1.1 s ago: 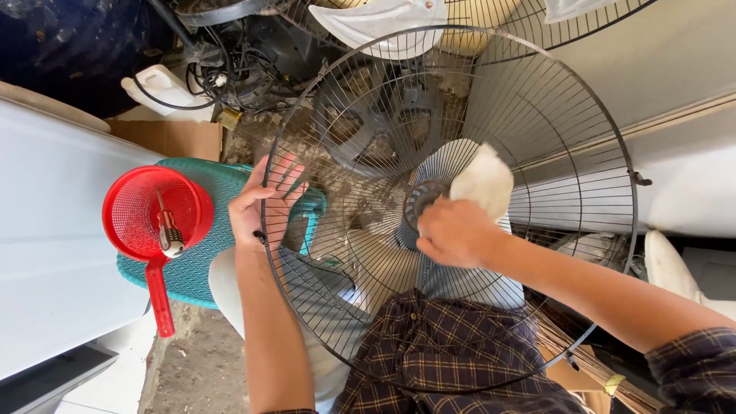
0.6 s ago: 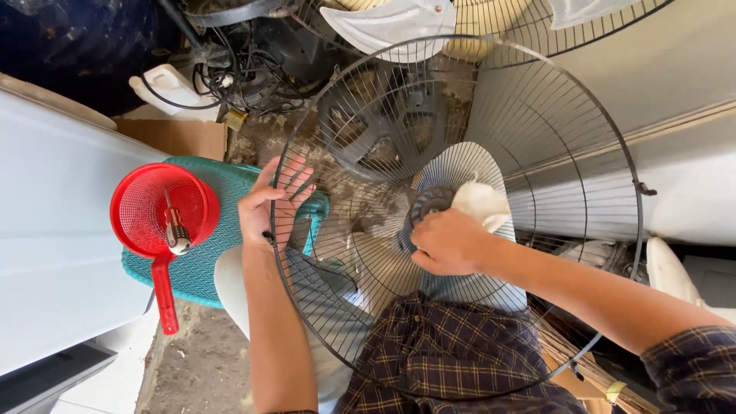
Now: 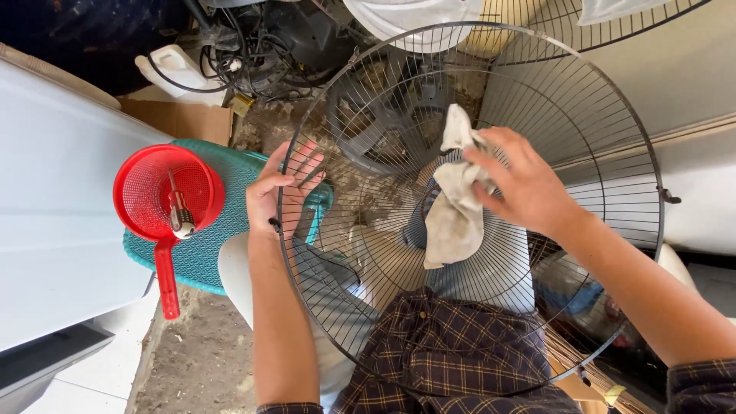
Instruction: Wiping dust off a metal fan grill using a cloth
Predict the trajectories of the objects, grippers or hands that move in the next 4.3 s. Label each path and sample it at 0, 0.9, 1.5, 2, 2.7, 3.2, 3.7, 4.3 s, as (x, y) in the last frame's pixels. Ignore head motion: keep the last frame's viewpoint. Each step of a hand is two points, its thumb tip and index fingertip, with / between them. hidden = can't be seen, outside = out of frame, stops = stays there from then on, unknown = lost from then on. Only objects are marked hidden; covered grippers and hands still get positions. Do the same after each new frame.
round black wire fan grill: (466, 209) (468, 211) (476, 209) (482, 213) (442, 233) (459, 229) (463, 228) (467, 223)
off-white cloth: (457, 201) (386, 243) (371, 233) (365, 222) (345, 126) (312, 143) (311, 148) (358, 106)
left hand: (290, 181)/(292, 141) (291, 179)/(294, 139) (271, 176)/(295, 140) (317, 258)/(304, 223) (258, 224)/(266, 198) (280, 223)/(285, 197) (285, 227)/(288, 199) (291, 227)/(290, 196)
right hand: (482, 188)/(468, 151) (419, 247)/(433, 237) (369, 248)/(354, 235) (384, 211)/(379, 207) (368, 87)/(357, 59) (313, 135)/(305, 123) (312, 150)/(308, 130) (352, 112)/(351, 87)

